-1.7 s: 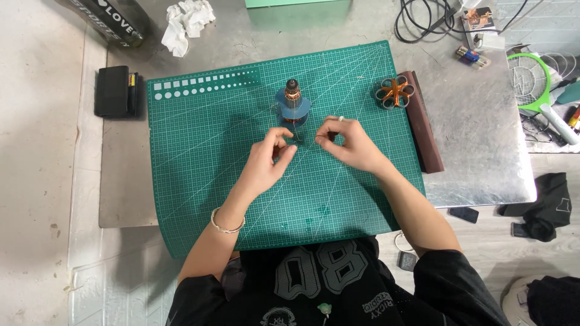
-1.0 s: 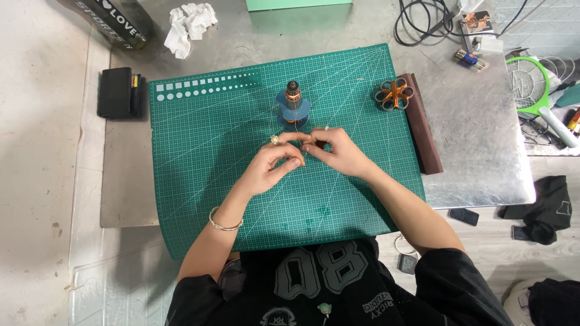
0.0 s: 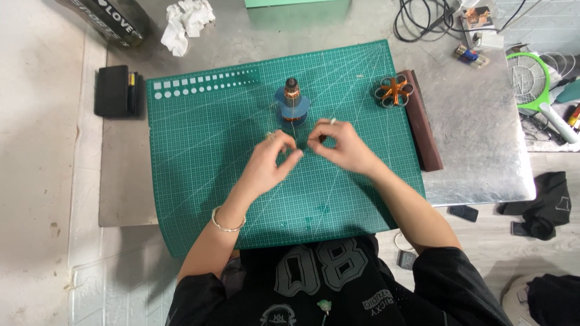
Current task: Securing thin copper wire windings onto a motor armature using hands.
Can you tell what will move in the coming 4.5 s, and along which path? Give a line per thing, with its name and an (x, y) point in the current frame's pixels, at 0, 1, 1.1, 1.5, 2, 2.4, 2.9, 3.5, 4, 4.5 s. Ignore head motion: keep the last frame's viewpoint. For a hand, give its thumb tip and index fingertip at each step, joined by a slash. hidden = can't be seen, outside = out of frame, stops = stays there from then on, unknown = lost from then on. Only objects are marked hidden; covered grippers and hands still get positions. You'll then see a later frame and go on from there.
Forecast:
thin copper wire: (298, 140) (300, 142) (299, 141) (299, 143) (299, 141) (299, 141) (298, 140) (302, 134) (305, 138) (310, 134)
left hand: (299, 154)/(297, 152) (299, 160)/(303, 166) (301, 162)/(306, 165) (307, 160)/(305, 161) (289, 144)/(294, 145) (298, 158)/(304, 164) (307, 157)/(310, 157) (295, 144)/(296, 133) (284, 141)/(293, 148) (287, 145)/(293, 151)
right hand: (309, 144)/(308, 145) (307, 147)/(309, 152) (304, 151)/(306, 156) (303, 148)/(300, 149) (321, 138)/(323, 141) (316, 141)/(314, 145) (304, 145)/(301, 147) (317, 135)/(317, 143) (330, 141)/(331, 149) (327, 131)/(334, 134)

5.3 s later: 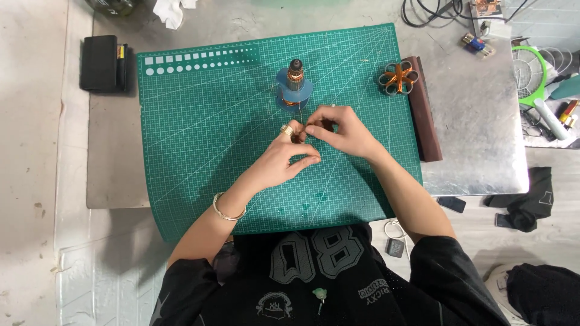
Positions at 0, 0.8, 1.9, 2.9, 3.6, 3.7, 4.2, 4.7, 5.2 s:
left hand: (316, 159)/(316, 161) (297, 132)/(300, 127) (291, 129)/(291, 130) (293, 128)/(296, 130) (294, 130)/(295, 131) stops
right hand: (307, 129)/(307, 130) (311, 133)/(312, 137) (295, 125)/(290, 120) (299, 127)/(296, 123) (299, 126)/(294, 123) (299, 127)/(294, 124) (298, 124)/(295, 127) (300, 138)/(295, 134) (299, 138)/(294, 133)

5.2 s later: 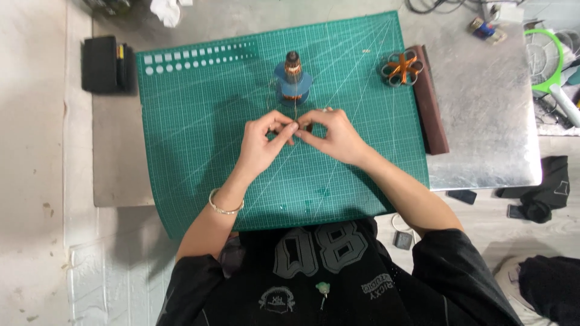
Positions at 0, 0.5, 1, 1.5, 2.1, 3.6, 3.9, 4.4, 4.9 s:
left hand: (297, 127)/(297, 126) (297, 129)/(302, 129) (290, 131)/(294, 138) (304, 145)/(307, 145) (300, 138)/(300, 136) (296, 135)/(300, 136) (295, 140)/(301, 143) (305, 141)/(306, 139) (304, 141)/(301, 141)
right hand: (298, 133)/(293, 129) (300, 135)/(294, 134) (318, 122)/(312, 126) (307, 126)/(304, 126) (306, 129)/(300, 132) (311, 129)/(309, 135) (309, 132)/(309, 138) (302, 133)/(298, 133) (306, 126)/(304, 133)

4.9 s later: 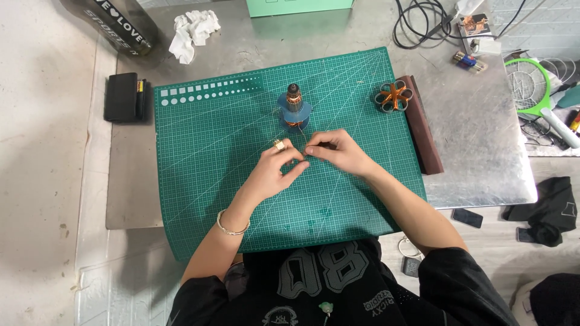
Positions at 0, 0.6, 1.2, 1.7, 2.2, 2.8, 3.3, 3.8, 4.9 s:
thin copper wire: (304, 147) (306, 146) (303, 144) (304, 143) (305, 140) (301, 139) (302, 141) (301, 142) (297, 132)
left hand: (305, 163)/(303, 163) (293, 150)/(296, 151) (288, 146)/(294, 147) (288, 147)/(295, 150) (287, 147)/(292, 150) (288, 148)/(293, 151) (292, 152)/(299, 152) (288, 154)/(296, 151) (250, 133)/(260, 133)
right hand: (307, 149)/(305, 156) (316, 151)/(313, 157) (315, 149)/(313, 156) (323, 143)/(322, 150) (346, 127)/(343, 131) (418, 88)/(416, 87) (308, 140)/(305, 139) (303, 145)/(298, 149) (321, 134)/(316, 137)

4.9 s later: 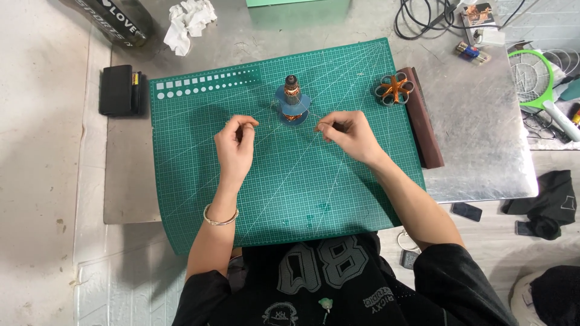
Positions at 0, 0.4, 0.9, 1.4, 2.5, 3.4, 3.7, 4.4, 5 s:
thin copper wire: (295, 126) (296, 125) (302, 136) (300, 143) (299, 140) (296, 139) (294, 138) (298, 141) (299, 147)
left hand: (247, 127)/(258, 127) (242, 126)/(255, 132) (296, 144)/(298, 143) (298, 150)/(297, 155) (295, 158)/(301, 159) (290, 148)/(285, 145) (282, 144)/(283, 152) (299, 169)/(298, 179) (307, 169)/(304, 174)
right hand: (320, 128)/(315, 131) (322, 126)/(317, 129) (304, 140)/(300, 143) (304, 147)/(299, 147) (302, 152)/(299, 153) (315, 139)/(311, 143) (318, 137)/(315, 140) (309, 156)/(304, 159) (299, 156)/(297, 156)

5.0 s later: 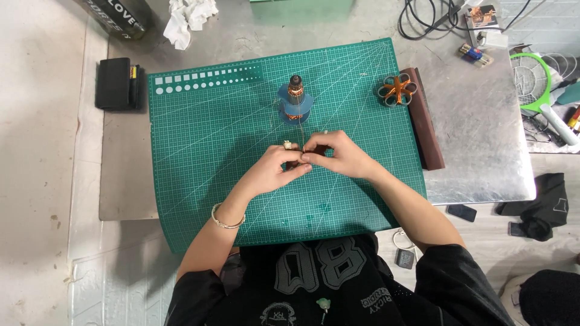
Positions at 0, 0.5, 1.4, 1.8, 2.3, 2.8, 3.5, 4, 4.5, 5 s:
thin copper wire: (303, 147) (308, 148) (307, 138) (306, 139) (303, 140) (303, 142) (303, 145) (302, 144) (303, 138) (298, 125)
left hand: (310, 170)/(307, 175) (301, 156)/(308, 157) (302, 148)/(304, 135) (302, 144)/(304, 143) (300, 147)/(301, 146) (300, 147)/(303, 145) (299, 147)/(302, 146) (289, 148)/(293, 162) (254, 135)/(257, 148) (227, 131)/(229, 145)
right hand: (303, 156)/(300, 156) (315, 153)/(311, 158) (310, 146)/(315, 158) (305, 150)/(315, 162) (307, 149)/(304, 144) (310, 146)/(305, 146) (310, 148)/(305, 149) (315, 144)/(311, 145) (332, 137)/(329, 140) (379, 119)/(378, 124)

